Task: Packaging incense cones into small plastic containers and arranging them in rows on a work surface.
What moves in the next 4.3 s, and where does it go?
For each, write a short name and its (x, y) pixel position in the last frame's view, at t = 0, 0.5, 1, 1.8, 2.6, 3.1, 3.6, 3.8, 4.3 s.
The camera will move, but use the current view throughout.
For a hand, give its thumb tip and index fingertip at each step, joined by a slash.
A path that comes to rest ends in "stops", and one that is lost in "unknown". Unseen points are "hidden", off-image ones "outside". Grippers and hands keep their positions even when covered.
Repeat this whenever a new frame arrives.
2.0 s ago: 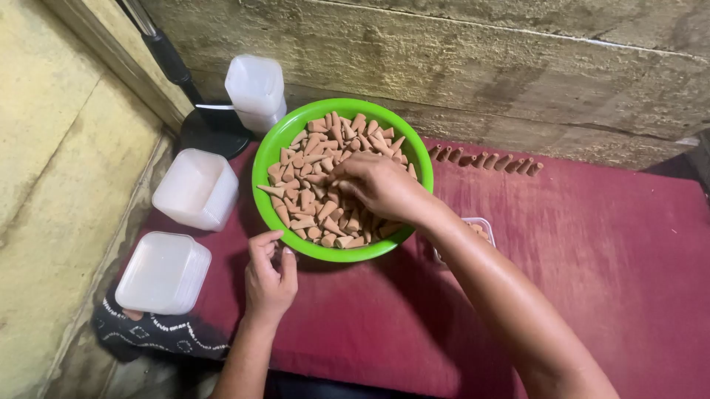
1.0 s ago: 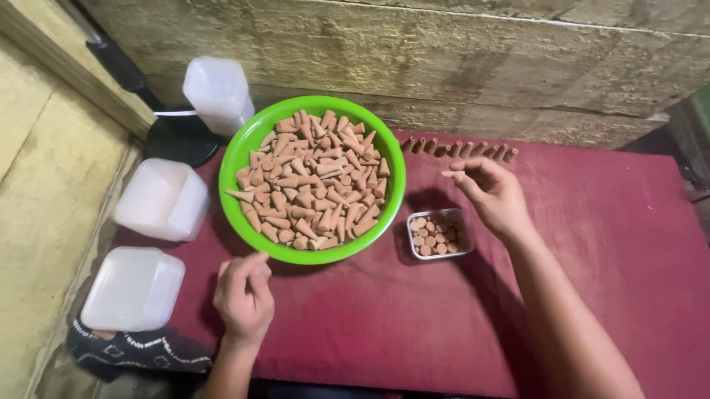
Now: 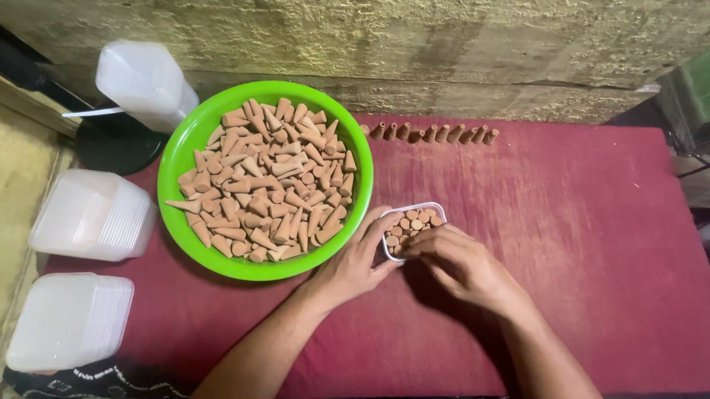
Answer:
left hand: (400, 263)/(402, 211) (397, 259)/(401, 215) (391, 260)/(402, 215) (396, 258)/(399, 212) (399, 251)/(406, 236) (398, 246)/(400, 243) (397, 245)/(397, 233) (398, 242)/(399, 239) (409, 251)/(408, 249)
right hand: (421, 259)/(408, 255) (425, 259)/(415, 257) (423, 256)/(412, 259) (415, 254)/(413, 258) (414, 262)/(411, 211) (413, 257)/(415, 215) (415, 252)/(416, 223) (418, 253)/(410, 229) (417, 241)/(425, 238)

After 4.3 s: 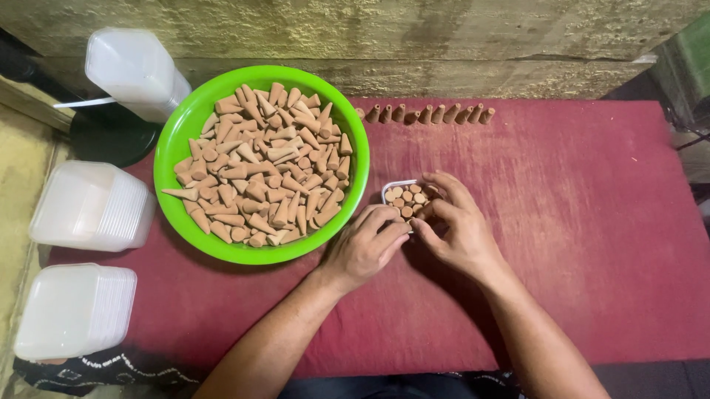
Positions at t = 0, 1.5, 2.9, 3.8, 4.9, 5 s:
small clear plastic container of incense cones: (412, 204) (419, 211) (438, 224) (441, 216) (434, 206) (435, 206)
left hand: (407, 232)/(407, 229) (405, 233)/(403, 186) (436, 253)/(429, 200) (420, 234)/(434, 204) (425, 223)/(410, 166) (425, 223)/(412, 166)
right hand: (415, 222)/(423, 219) (416, 241)/(422, 187) (441, 253)/(451, 207) (442, 236)/(449, 201) (455, 217)/(457, 172) (455, 217)/(458, 172)

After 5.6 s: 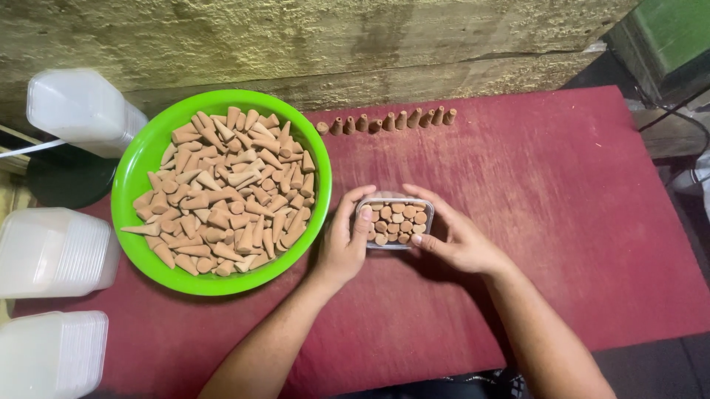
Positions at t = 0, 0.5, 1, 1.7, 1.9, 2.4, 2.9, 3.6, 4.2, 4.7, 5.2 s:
left hand: (365, 208)/(374, 185) (391, 225)/(376, 197) (393, 229)/(379, 194) (390, 234)/(389, 190) (388, 233)/(389, 190) (392, 244)/(377, 177) (395, 241)/(377, 181) (396, 238)/(375, 180) (396, 232)/(379, 191) (386, 219)/(386, 200) (372, 214)/(375, 209)
right hand: (412, 240)/(408, 184) (416, 220)/(402, 193) (412, 220)/(400, 192) (410, 218)/(408, 189) (411, 217)/(409, 190) (407, 220)/(406, 188) (405, 249)/(401, 183) (414, 244)/(403, 185) (414, 231)/(401, 188) (406, 222)/(395, 201) (408, 213)/(408, 193)

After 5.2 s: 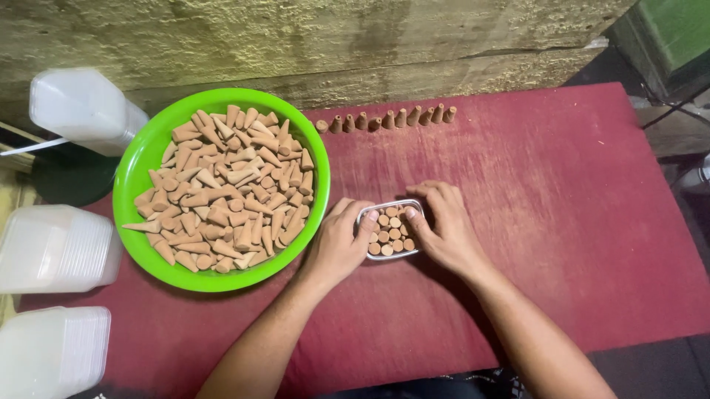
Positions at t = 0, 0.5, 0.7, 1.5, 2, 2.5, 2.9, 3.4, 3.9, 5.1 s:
small clear plastic container of incense cones: (392, 231) (393, 236) (408, 228) stops
brown incense cone: hidden outside outside outside outside outside outside (106, 359) hidden hidden
left hand: (372, 213)/(375, 208) (357, 242)/(359, 216) (335, 267)/(325, 284) (77, 398)/outside (69, 394)/outside (45, 393)/(17, 371) outside (97, 375)/(93, 362) (138, 329)/(157, 315) (97, 375)/outside
right hand: (408, 212)/(408, 191) (413, 208)/(406, 205) (427, 202)/(427, 204) (213, 225)/(202, 223) (67, 356)/(65, 351) (75, 349)/(68, 354) (72, 358)/(59, 356) (150, 331)/(131, 317) (226, 218)/(202, 214) (46, 379)/(71, 366)

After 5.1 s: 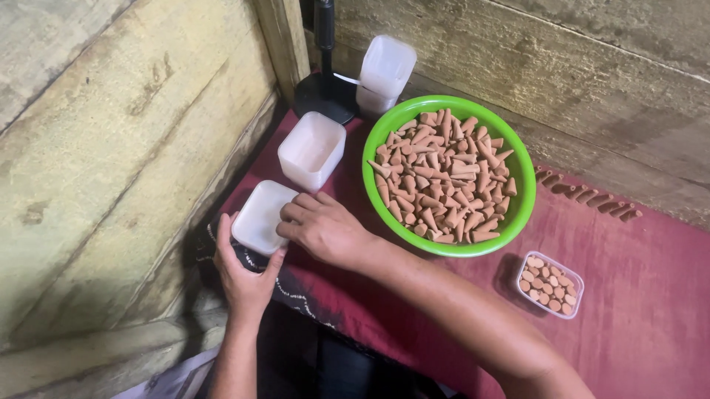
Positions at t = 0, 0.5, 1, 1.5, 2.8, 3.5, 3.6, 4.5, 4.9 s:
clear plastic lid: (266, 216) (265, 216) (272, 215) (339, 231) (575, 240) hidden hidden (574, 260) (570, 248)
left hand: (285, 251)/(222, 217) (286, 250)/(222, 219) (286, 252)/(227, 219) (248, 268)/(212, 246) (544, 217)/(589, 205) (544, 221)/(591, 213) (550, 230)/(583, 206) (573, 245)/(574, 218) (575, 231)/(601, 211)
right hand: (282, 233)/(288, 233) (277, 238)/(283, 234) (281, 237)/(286, 236) (362, 257)/(362, 258) (550, 284)/(567, 226) (570, 277)/(582, 216) (574, 272)/(582, 210) (620, 283)/(607, 258) (576, 254)/(622, 229)

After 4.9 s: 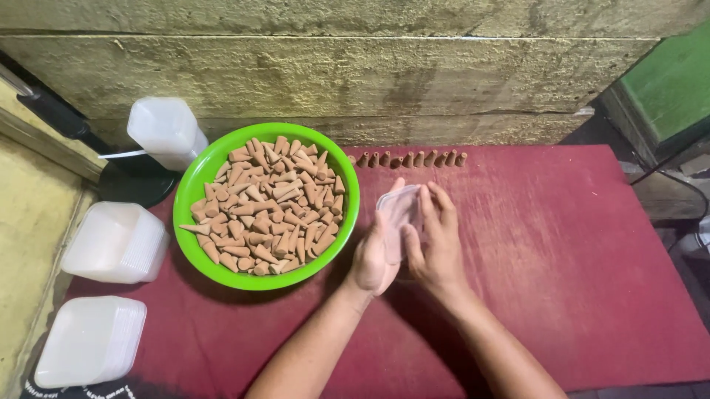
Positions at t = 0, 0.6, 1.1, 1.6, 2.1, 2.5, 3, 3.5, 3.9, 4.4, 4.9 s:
clear plastic lid: (399, 222) (383, 219) (416, 237) (426, 227) (429, 228) (426, 230) (436, 215) (396, 222) (392, 232) (433, 220) (413, 250)
left hand: (379, 210)/(402, 179) (347, 201)/(385, 172) (417, 225)/(408, 236) (394, 211)/(403, 219) (395, 211)/(405, 216) (397, 213)/(407, 205) (409, 219)/(396, 186) (358, 207)/(406, 185) (357, 207)/(401, 184) (406, 219)/(405, 189) (392, 233)/(395, 225)
right hand: (408, 224)/(426, 186) (411, 286)/(394, 259) (436, 221)/(436, 210) (447, 230)/(445, 215) (453, 232)/(457, 211) (454, 231)/(462, 203) (462, 227)/(465, 222) (383, 290)/(377, 242) (388, 286)/(400, 223) (453, 239)/(478, 197) (440, 239)/(438, 228)

